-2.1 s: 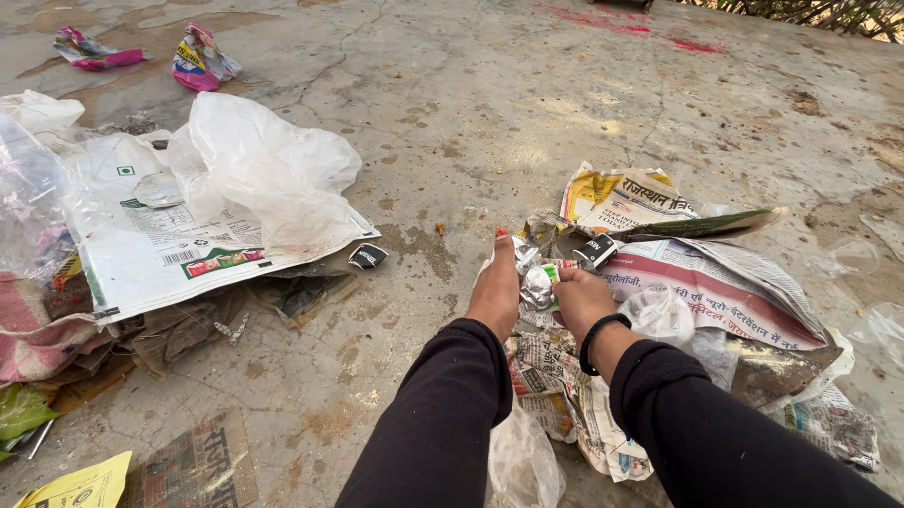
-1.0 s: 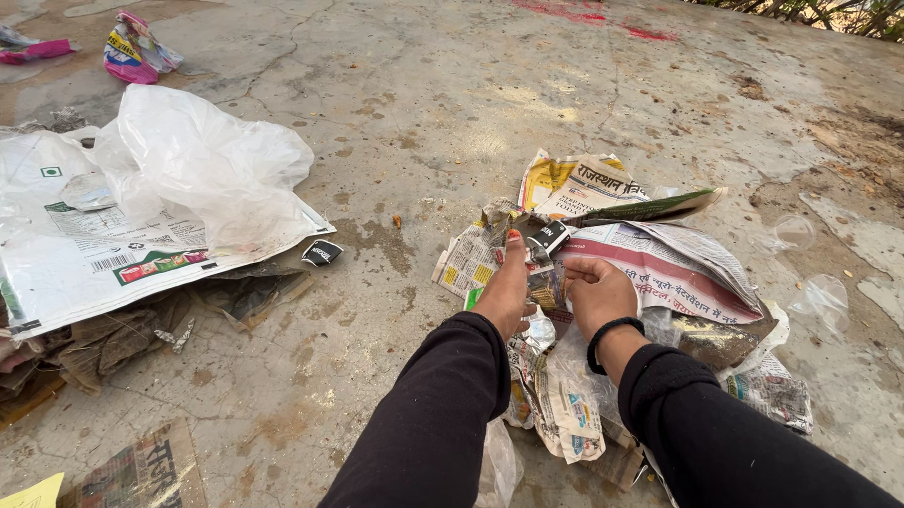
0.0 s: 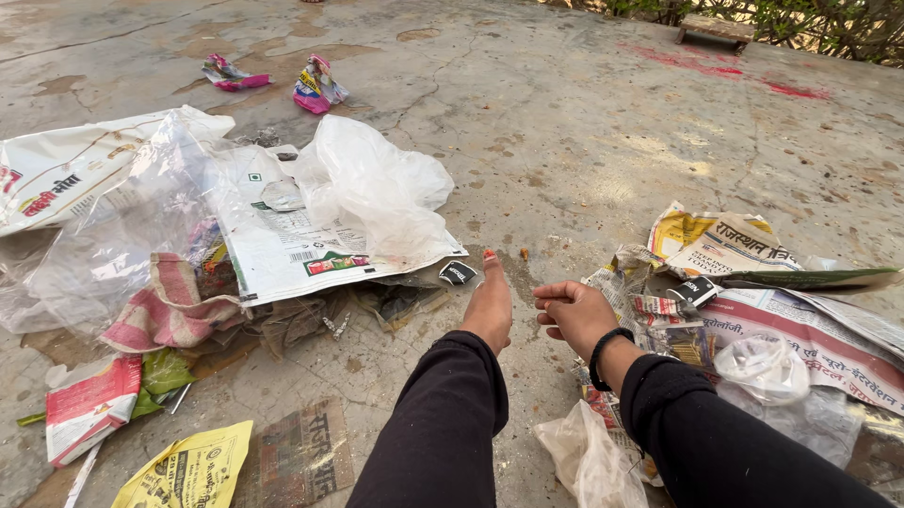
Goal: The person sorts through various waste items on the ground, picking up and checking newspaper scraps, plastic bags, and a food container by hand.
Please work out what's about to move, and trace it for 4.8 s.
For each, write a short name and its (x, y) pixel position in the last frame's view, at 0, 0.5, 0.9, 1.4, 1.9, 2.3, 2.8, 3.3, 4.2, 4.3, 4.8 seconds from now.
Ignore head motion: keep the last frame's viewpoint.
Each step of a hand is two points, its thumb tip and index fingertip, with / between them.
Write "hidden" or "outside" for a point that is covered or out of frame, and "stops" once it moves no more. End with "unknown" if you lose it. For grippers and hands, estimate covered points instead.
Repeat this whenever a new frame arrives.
translucent white plastic bag: (374, 190) (374, 190) (374, 190) (374, 190) (374, 190) (374, 190) (374, 190) (374, 190) (411, 212) (415, 212) (425, 248)
white printed frozen peas bag: (294, 230) (294, 230) (294, 230) (294, 230) (294, 230) (291, 227) (309, 251) (310, 273) (323, 273) stops
left hand: (486, 257)/(495, 285) (420, 259)/(443, 285) (329, 260)/(366, 276) (293, 280)/(331, 285) (298, 288)/(335, 292) (296, 287)/(327, 294) (333, 264)/(357, 279) (375, 253)/(393, 274) (416, 258)/(407, 283) (422, 258)/(398, 287) (430, 292)/(394, 263)
right hand: (545, 302)/(537, 296) (472, 298)/(466, 293) (408, 293)/(402, 283) (365, 295)/(363, 285) (341, 279)/(329, 273) (344, 274)/(329, 279) (371, 316)/(353, 326) (400, 270)/(381, 261) (439, 298)/(443, 306) (434, 290)/(441, 307) (472, 282)/(477, 306)

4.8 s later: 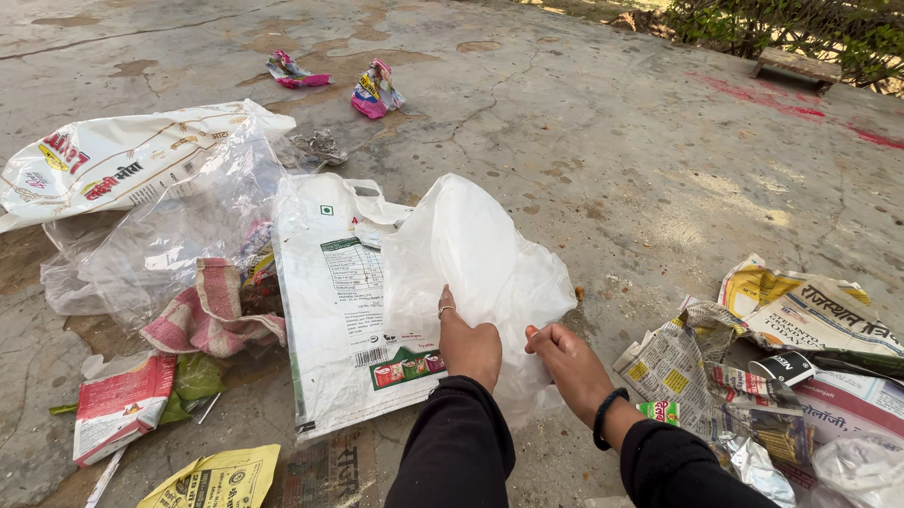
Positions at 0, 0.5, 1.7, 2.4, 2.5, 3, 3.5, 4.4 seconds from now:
translucent white plastic bag: (477, 279) (511, 280) (531, 298) (575, 282) (602, 280) (565, 281) (591, 283) (692, 289)
left hand: (482, 333)/(445, 294) (526, 365)/(532, 360) (514, 341)/(519, 346) (587, 305)/(561, 295) (591, 310)/(527, 303) (581, 287)/(494, 284) (604, 286)/(522, 283) (688, 296)/(590, 287)
right hand: (531, 330)/(532, 355) (544, 325)/(574, 310) (541, 400)/(571, 286) (588, 332)/(596, 307) (599, 332)/(609, 309) (578, 340)/(575, 320) (598, 341)/(596, 322) (676, 350)/(677, 324)

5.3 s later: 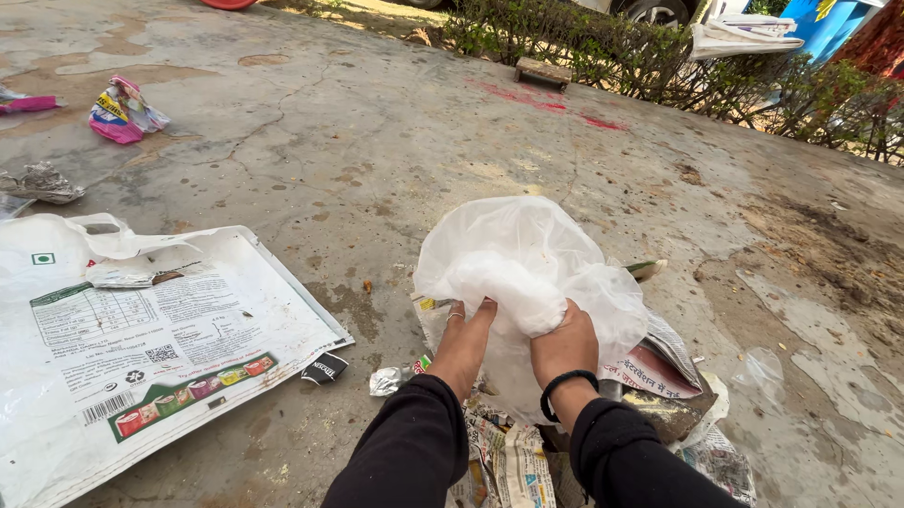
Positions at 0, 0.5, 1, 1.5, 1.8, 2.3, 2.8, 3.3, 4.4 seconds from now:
translucent white plastic bag: (525, 282) (559, 299) (573, 306) (578, 314) (584, 304) (587, 282) (588, 308) (576, 291) (524, 290)
left hand: (495, 295)/(458, 299) (523, 311)/(492, 314) (538, 328)/(506, 326) (538, 334)/(511, 330) (541, 329)/(530, 323) (549, 328)/(550, 327) (544, 337)/(548, 356) (498, 310)/(502, 315) (312, 324)/(322, 339)
right hand: (529, 310)/(541, 309) (574, 336)/(595, 328) (591, 362)/(609, 346) (596, 371)/(616, 360) (595, 367)/(635, 342) (569, 340)/(574, 284) (564, 367)/(558, 329) (525, 327)/(518, 292) (363, 354)/(350, 344)

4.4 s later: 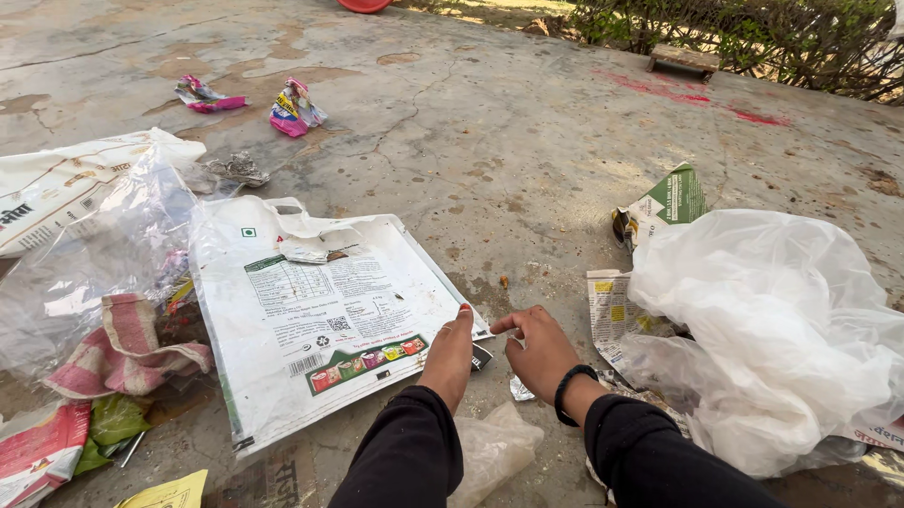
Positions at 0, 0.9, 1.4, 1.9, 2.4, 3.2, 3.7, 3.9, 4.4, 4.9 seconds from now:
white printed frozen peas bag: (325, 310) (325, 310) (344, 297) (395, 298) (444, 331) (465, 334) (486, 330) (492, 327) (504, 315) (540, 295)
left hand: (462, 309)/(463, 324) (390, 317)/(406, 329) (377, 314)/(401, 332) (380, 316)/(367, 324) (357, 356)/(306, 372) (376, 345)/(372, 337) (378, 321)/(367, 320) (387, 329)/(364, 311) (401, 321)/(365, 301) (436, 306)/(400, 283)
right hand: (510, 343)/(497, 332) (416, 350)/(410, 362) (410, 333)/(409, 343) (471, 334)/(476, 337) (546, 344)/(545, 342) (577, 326)/(568, 317) (612, 329)/(603, 320) (612, 329)/(603, 322) (629, 316)/(619, 304) (683, 299)/(676, 290)

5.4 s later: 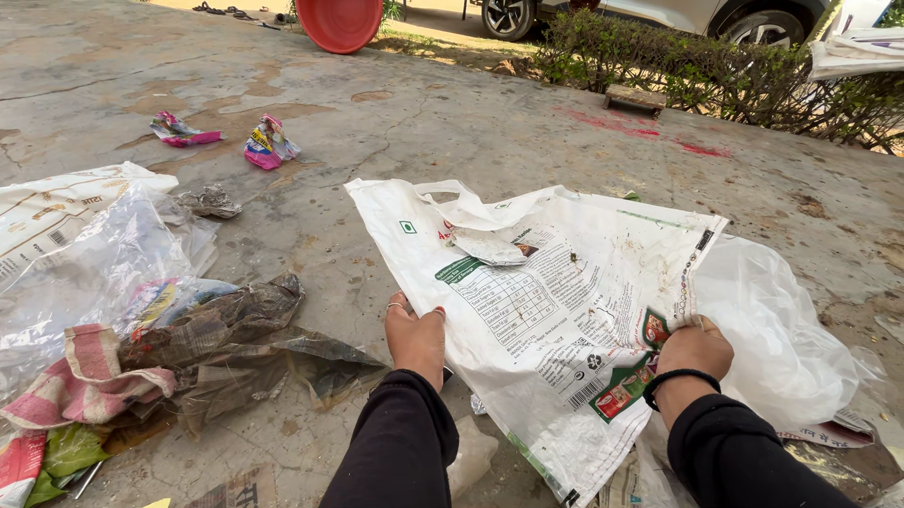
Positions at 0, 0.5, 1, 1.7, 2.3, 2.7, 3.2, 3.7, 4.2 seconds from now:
white printed frozen peas bag: (544, 310) (617, 326) (661, 344) (617, 363) (587, 357) (588, 358) (582, 353) (595, 361) (616, 345)
left hand: (441, 309)/(418, 285) (512, 331)/(488, 303) (547, 355)/(518, 324) (548, 376)/(521, 344) (568, 403)/(524, 346) (591, 437)/(585, 388) (599, 436)/(588, 403) (582, 430)/(570, 383) (545, 413)/(524, 363)
right hand: (693, 318)/(684, 311) (782, 371)/(773, 358) (814, 395)/(847, 396) (740, 396)/(758, 330) (654, 426)/(628, 389) (655, 436)/(626, 401) (654, 436)/(626, 405) (645, 411)/(607, 375) (619, 398)/(573, 367)

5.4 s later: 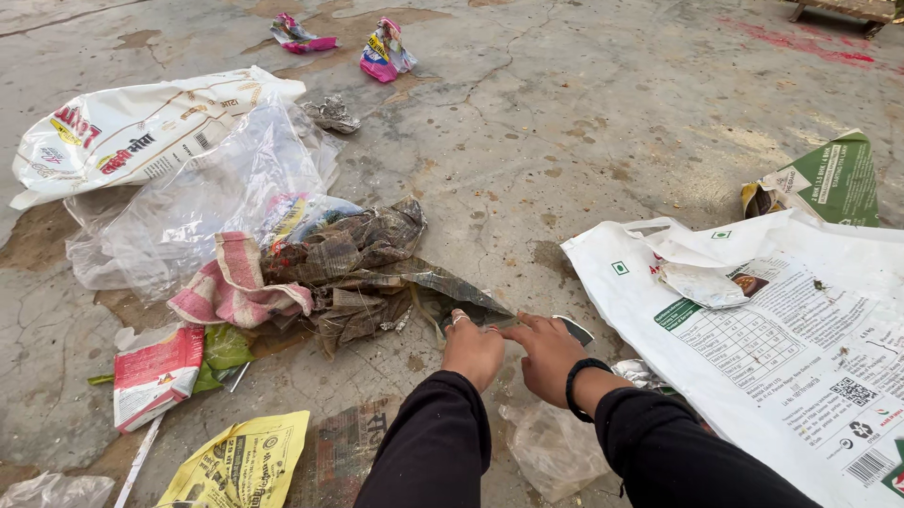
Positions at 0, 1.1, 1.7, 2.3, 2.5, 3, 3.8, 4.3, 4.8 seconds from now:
brown stained newspaper scrap: (449, 292) (423, 289) (467, 327) (468, 277) (489, 264) (520, 268) (622, 307) (705, 311) (751, 311)
left hand: (491, 326)/(451, 308) (422, 300)/(421, 328) (445, 282)/(461, 308) (481, 297)/(466, 272) (513, 310)/(512, 293) (546, 311)/(548, 310) (560, 280)/(507, 285) (650, 278)/(659, 301) (691, 285)/(693, 308)
right hand: (530, 363)/(502, 333) (443, 341)/(441, 336) (514, 340)/(486, 338) (545, 332)/(542, 325) (566, 287)/(534, 308) (552, 283)/(567, 278) (660, 334)/(657, 307) (746, 335)/(735, 308) (809, 342)/(817, 316)

